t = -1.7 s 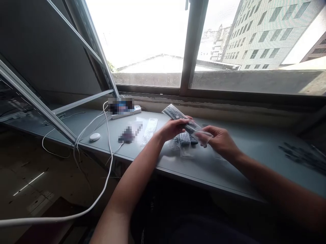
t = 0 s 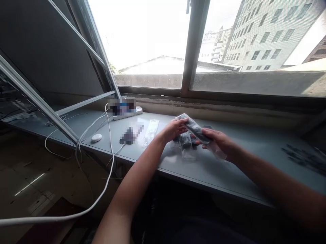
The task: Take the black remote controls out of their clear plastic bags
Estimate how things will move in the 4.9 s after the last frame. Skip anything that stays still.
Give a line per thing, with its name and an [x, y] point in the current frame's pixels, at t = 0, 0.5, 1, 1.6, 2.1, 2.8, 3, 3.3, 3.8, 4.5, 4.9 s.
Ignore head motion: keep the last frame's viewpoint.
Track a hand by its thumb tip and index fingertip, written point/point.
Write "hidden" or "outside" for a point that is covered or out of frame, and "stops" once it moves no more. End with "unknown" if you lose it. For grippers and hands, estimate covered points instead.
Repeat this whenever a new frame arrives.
black remote in a clear plastic bag: [197, 130] [199, 133] [208, 132] [205, 138] [207, 141] [203, 141] [202, 141] stops
clear plastic bag: [151, 131] [151, 131] [151, 131] [151, 131] [151, 131] [151, 131] [151, 131] [151, 131] [151, 131] [152, 131] [165, 117]
left hand: [189, 118]/[188, 120] [191, 119]/[194, 112] [187, 115]/[187, 111] [175, 113]/[178, 114] [176, 115]/[178, 115] [188, 132]/[189, 131] [188, 132]/[189, 131] [189, 132]/[190, 131] [179, 125]/[178, 124] [166, 125]/[161, 124] [167, 123]/[168, 111]
right hand: [200, 130]/[195, 131] [202, 128]/[191, 139] [205, 127]/[202, 136] [201, 137]/[197, 132] [201, 137]/[200, 135] [194, 143]/[194, 134] [193, 154]/[193, 133] [191, 151]/[192, 134] [191, 148]/[192, 133] [191, 147]/[192, 131] [191, 148]/[190, 134]

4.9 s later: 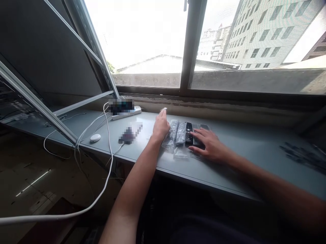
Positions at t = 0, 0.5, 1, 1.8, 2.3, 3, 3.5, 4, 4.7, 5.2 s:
clear plastic bag: [164, 117] [187, 125] [183, 117] [173, 113] [175, 118] [180, 122] [176, 118] [176, 117] [177, 119] [178, 119]
left hand: [166, 122]/[167, 110] [185, 131]/[193, 118] [175, 116]/[179, 110] [175, 110]/[178, 105] [176, 107]/[181, 109] [185, 119]/[188, 120] [181, 115]/[182, 116] [185, 118]/[183, 118] [188, 121]/[187, 119] [189, 121]/[187, 120]
right hand: [190, 147]/[189, 133] [192, 141]/[192, 121] [194, 139]/[195, 119] [192, 146]/[185, 131] [194, 141]/[189, 124] [194, 141]/[190, 124] [195, 140]/[192, 122] [195, 139]/[192, 121] [194, 143]/[192, 125] [194, 143]/[188, 127]

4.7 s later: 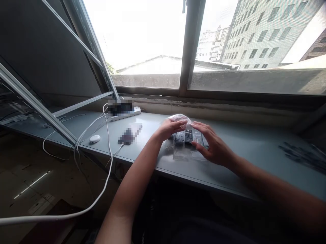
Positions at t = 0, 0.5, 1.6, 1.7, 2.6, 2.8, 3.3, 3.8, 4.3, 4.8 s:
clear plastic bag: [177, 119] [177, 120] [185, 123] [185, 123] [181, 121] [181, 121] [179, 121] [174, 117] [167, 115] [167, 115]
left hand: [188, 121]/[186, 120] [188, 121]/[187, 120] [185, 113]/[188, 122] [180, 111]/[183, 119] [174, 109]/[178, 113] [166, 108]/[171, 111] [168, 108]/[172, 111] [176, 112]/[180, 114] [165, 111]/[169, 109] [165, 111]/[169, 109]
right hand: [194, 144]/[191, 126] [194, 143]/[187, 128] [193, 143]/[186, 132] [193, 143]/[186, 131] [192, 145]/[185, 131] [192, 145]/[185, 133] [193, 143]/[188, 127] [193, 144]/[189, 127] [190, 145]/[189, 139] [187, 145]/[188, 140]

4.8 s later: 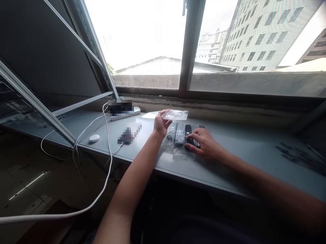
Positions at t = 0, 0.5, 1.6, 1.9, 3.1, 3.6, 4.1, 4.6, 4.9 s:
black remote control: [188, 135] [188, 135] [189, 135] [195, 135] [200, 125] [201, 128] [203, 131] [204, 131] [199, 135]
right hand: [186, 145]/[186, 140] [184, 144]/[185, 141] [185, 144]/[186, 143] [191, 131]/[194, 135] [203, 121]/[195, 122] [208, 122]/[198, 123] [202, 127]/[196, 123] [196, 134]/[194, 128] [194, 135]/[193, 129]

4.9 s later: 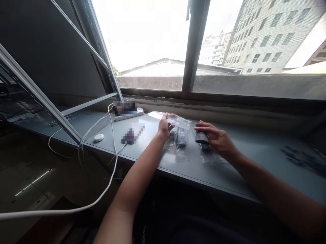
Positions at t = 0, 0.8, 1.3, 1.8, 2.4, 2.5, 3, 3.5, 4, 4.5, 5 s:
black remote control: [202, 136] [204, 128] [203, 130] [202, 134] [202, 128] [200, 127] [203, 131] [204, 129] [201, 130] [201, 135] [202, 132]
left hand: [167, 113]/[173, 115] [167, 113]/[173, 115] [167, 113]/[172, 115] [167, 113]/[173, 115] [167, 114]/[173, 115] [167, 114]/[173, 115] [167, 114]/[173, 115] [167, 114]/[173, 115] [167, 114]/[173, 115] [167, 114]/[173, 115] [165, 114]/[167, 116]
right hand: [197, 136]/[196, 130] [205, 125]/[204, 130] [204, 127]/[203, 128] [197, 137]/[198, 132] [198, 135]/[198, 129] [198, 134]/[198, 128] [206, 129]/[201, 127] [208, 127]/[200, 127] [202, 132]/[201, 125] [203, 134]/[199, 126] [198, 137]/[197, 130]

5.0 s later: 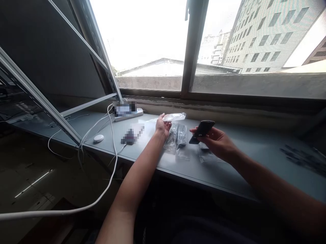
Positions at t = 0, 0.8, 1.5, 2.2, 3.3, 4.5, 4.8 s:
black remote control: [202, 132] [202, 131] [197, 134] [189, 126] [190, 122] [183, 123] [185, 124]
clear plastic bag: [167, 119] [168, 118] [174, 116] [178, 116] [179, 113] [179, 120] [181, 121]
left hand: [164, 114]/[166, 116] [170, 114]/[168, 114] [190, 123]/[190, 123] [189, 121]/[188, 122] [195, 130]/[189, 134] [189, 120]/[188, 122] [192, 126]/[194, 126]
right hand: [198, 137]/[196, 130] [201, 130]/[201, 126] [197, 132]/[197, 126] [196, 135]/[197, 127] [198, 131]/[199, 126] [194, 139]/[195, 137] [193, 141]/[192, 138]

